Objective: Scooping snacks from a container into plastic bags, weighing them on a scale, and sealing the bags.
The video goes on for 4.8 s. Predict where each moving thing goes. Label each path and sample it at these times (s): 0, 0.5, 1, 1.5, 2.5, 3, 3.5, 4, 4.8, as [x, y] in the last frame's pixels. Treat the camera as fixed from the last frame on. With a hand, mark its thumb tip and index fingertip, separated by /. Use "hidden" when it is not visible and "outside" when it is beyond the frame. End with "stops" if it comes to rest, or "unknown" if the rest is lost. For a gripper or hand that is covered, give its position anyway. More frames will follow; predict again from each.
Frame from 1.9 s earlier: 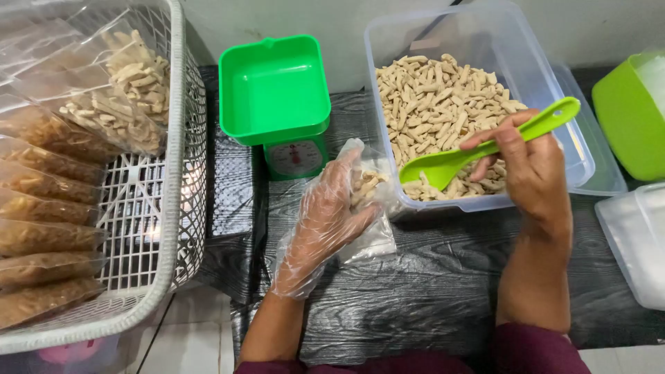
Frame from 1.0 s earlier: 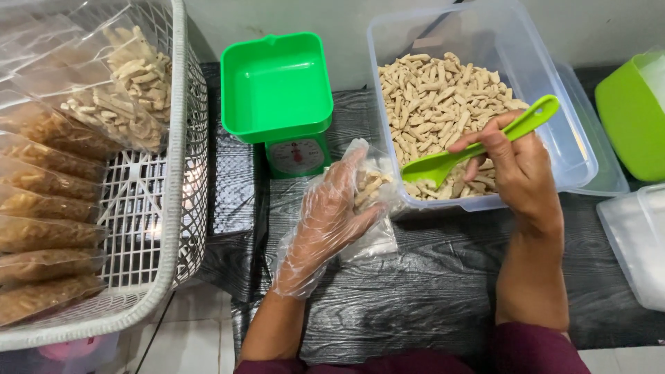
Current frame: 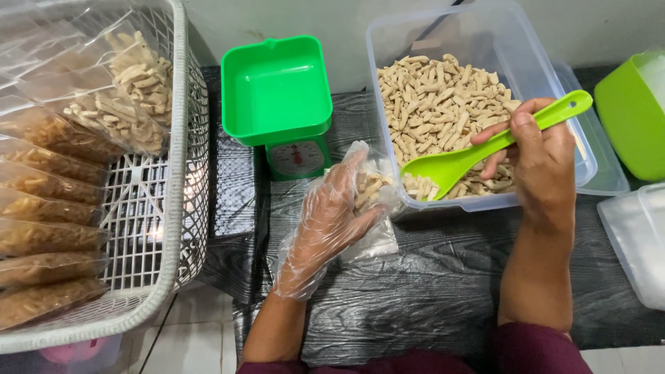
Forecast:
lime green plastic ladle: [490, 146] [499, 140] [515, 147] [441, 213] [457, 198] stops
clear plastic snack bag: [372, 189] [371, 190] [372, 190] [367, 186] [309, 188] [300, 210] [296, 210] [318, 213] [341, 216]
left hand: [380, 209]/[362, 149] [381, 211]/[362, 150] [383, 210]/[363, 151] [384, 203]/[355, 144] [329, 205]/[298, 155] [323, 227]/[288, 174] [318, 225]/[285, 177] [349, 222]/[314, 177] [376, 242]/[317, 190]
right hand: [519, 111]/[511, 118] [538, 105]/[538, 105] [579, 125]/[571, 126] [456, 253]/[467, 253] [511, 230]/[506, 241] [351, 137]/[352, 133] [352, 136]/[348, 128] [313, 241]/[310, 212] [345, 220]/[359, 222]

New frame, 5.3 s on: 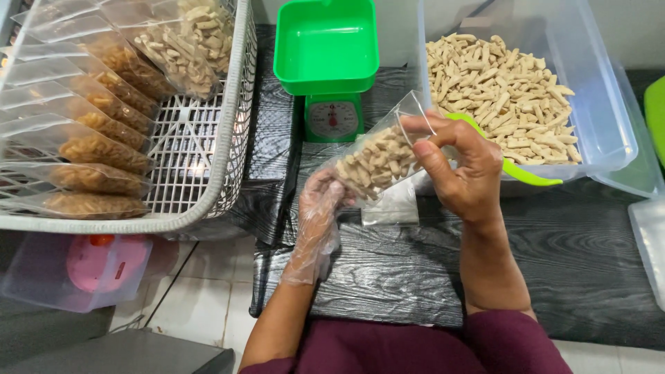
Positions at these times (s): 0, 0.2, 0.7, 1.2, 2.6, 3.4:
clear plastic snack bag: [377, 156] [381, 156] [381, 158] [397, 165] [342, 199] [324, 179]
left hand: [340, 181]/[337, 170] [341, 183]/[339, 175] [333, 185]/[338, 179] [349, 185]/[345, 184] [370, 226]/[353, 174] [340, 198]/[317, 160]
right hand: [416, 139]/[424, 156] [422, 134]/[430, 152] [432, 133]/[439, 147] [451, 149]/[454, 165] [346, 200]/[347, 175] [344, 180]/[332, 152]

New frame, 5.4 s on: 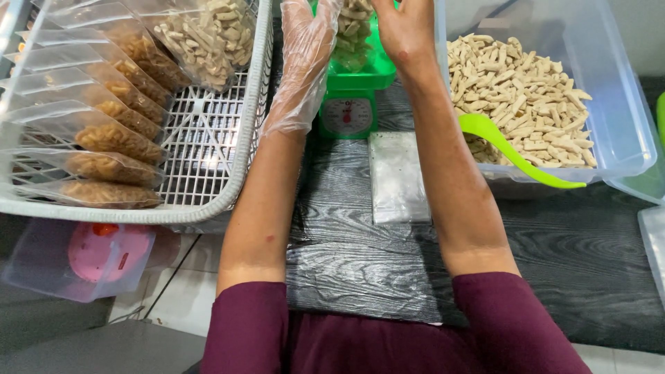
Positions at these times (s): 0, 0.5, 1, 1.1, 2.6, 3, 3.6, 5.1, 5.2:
clear plastic snack bag: [352, 29] [353, 30] [360, 69] [359, 76] [292, 87] [179, 30] [207, 46] [210, 38] [210, 38]
left hand: outside outside [366, 8]/outside [365, 27]/[357, 2] [202, 35]/[202, 57] [119, 13]/[131, 13] [165, 43]/[157, 42] [279, 203]/[326, 152] [267, 205]/[315, 143]

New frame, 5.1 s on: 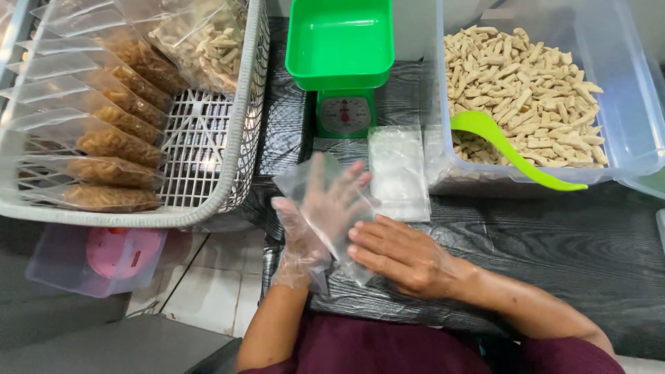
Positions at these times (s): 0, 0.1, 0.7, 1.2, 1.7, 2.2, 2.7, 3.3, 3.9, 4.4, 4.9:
lime green plastic ladle: [509, 152] [509, 152] [509, 152] [509, 152] [509, 152] [509, 152] [509, 152] [552, 101] [483, 28] [509, 93] [577, 44]
clear plastic snack bag: [330, 216] [322, 212] [350, 193] [369, 161] [393, 194] [404, 193] [401, 145] [425, 134] [418, 131] [424, 137] [431, 141]
left hand: [271, 203]/[318, 152] [258, 206]/[307, 143] [356, 224]/[326, 128] [332, 184]/[259, 140] [440, 226]/[404, 162] [429, 235]/[404, 149] [433, 158]/[396, 91] [455, 159]/[432, 84] [441, 161]/[417, 81] [442, 166]/[428, 86] [448, 176]/[440, 96]
right hand: [372, 269]/[350, 252] [367, 271]/[347, 253] [401, 212]/[394, 170] [422, 184]/[415, 154] [417, 186]/[414, 154] [417, 223]/[418, 222] [526, 233]/[556, 149] [529, 113]/[527, 95] [472, 41]/[464, 30] [500, 111]/[482, 99] [556, 62]/[547, 46]

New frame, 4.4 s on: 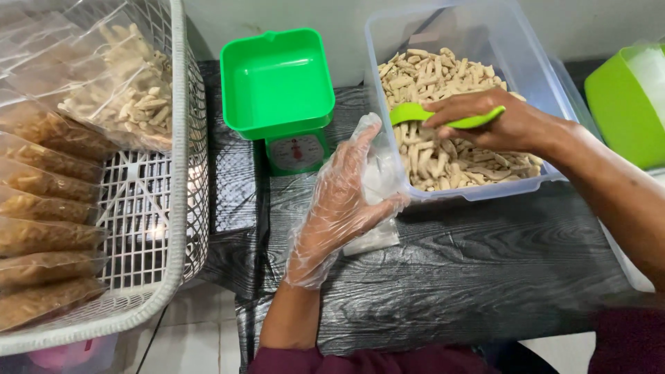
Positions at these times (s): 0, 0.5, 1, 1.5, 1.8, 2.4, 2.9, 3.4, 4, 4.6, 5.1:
lime green plastic ladle: [449, 117] [499, 68] [460, 60] [475, 114] [491, 122] [529, 104] [531, 108] [504, 162] [478, 195] [515, 112] [520, 107]
left hand: [403, 199]/[375, 125] [410, 206]/[387, 132] [409, 205]/[386, 132] [410, 203]/[386, 131] [410, 202]/[384, 131] [405, 192]/[375, 127] [406, 192]/[374, 125] [419, 190]/[378, 125] [419, 192]/[372, 123] [415, 195]/[376, 126] [417, 195]/[378, 127]
right hand: [445, 134]/[426, 124] [484, 84]/[473, 71] [446, 72]/[439, 76] [459, 122]/[445, 117] [481, 116]/[462, 118] [557, 77]/[525, 100] [596, 90]/[547, 103] [494, 176]/[472, 157] [456, 229]/[448, 193] [501, 98]/[485, 113] [524, 82]/[510, 101]

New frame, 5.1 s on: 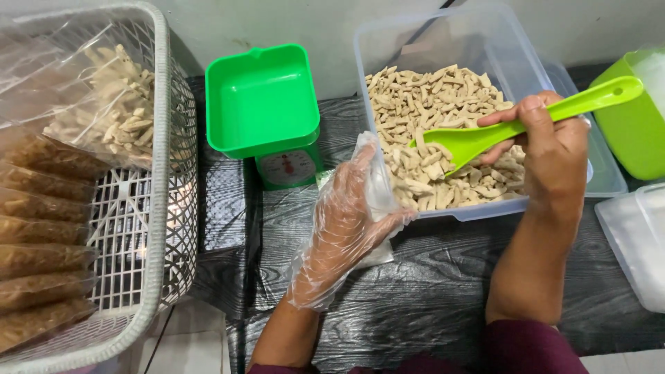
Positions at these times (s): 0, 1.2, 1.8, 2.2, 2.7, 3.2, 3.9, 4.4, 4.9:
lime green plastic ladle: [519, 126] [461, 226] [477, 138] [498, 145] [480, 140] [475, 142] [517, 126] [529, 134] [510, 180]
right hand: [524, 99]/[510, 118] [443, 249]/[443, 220] [464, 148]/[454, 138] [487, 137]/[466, 140] [473, 123]/[456, 137] [466, 128]/[447, 139] [539, 103]/[511, 119] [603, 115]/[552, 122] [555, 187]/[511, 169]

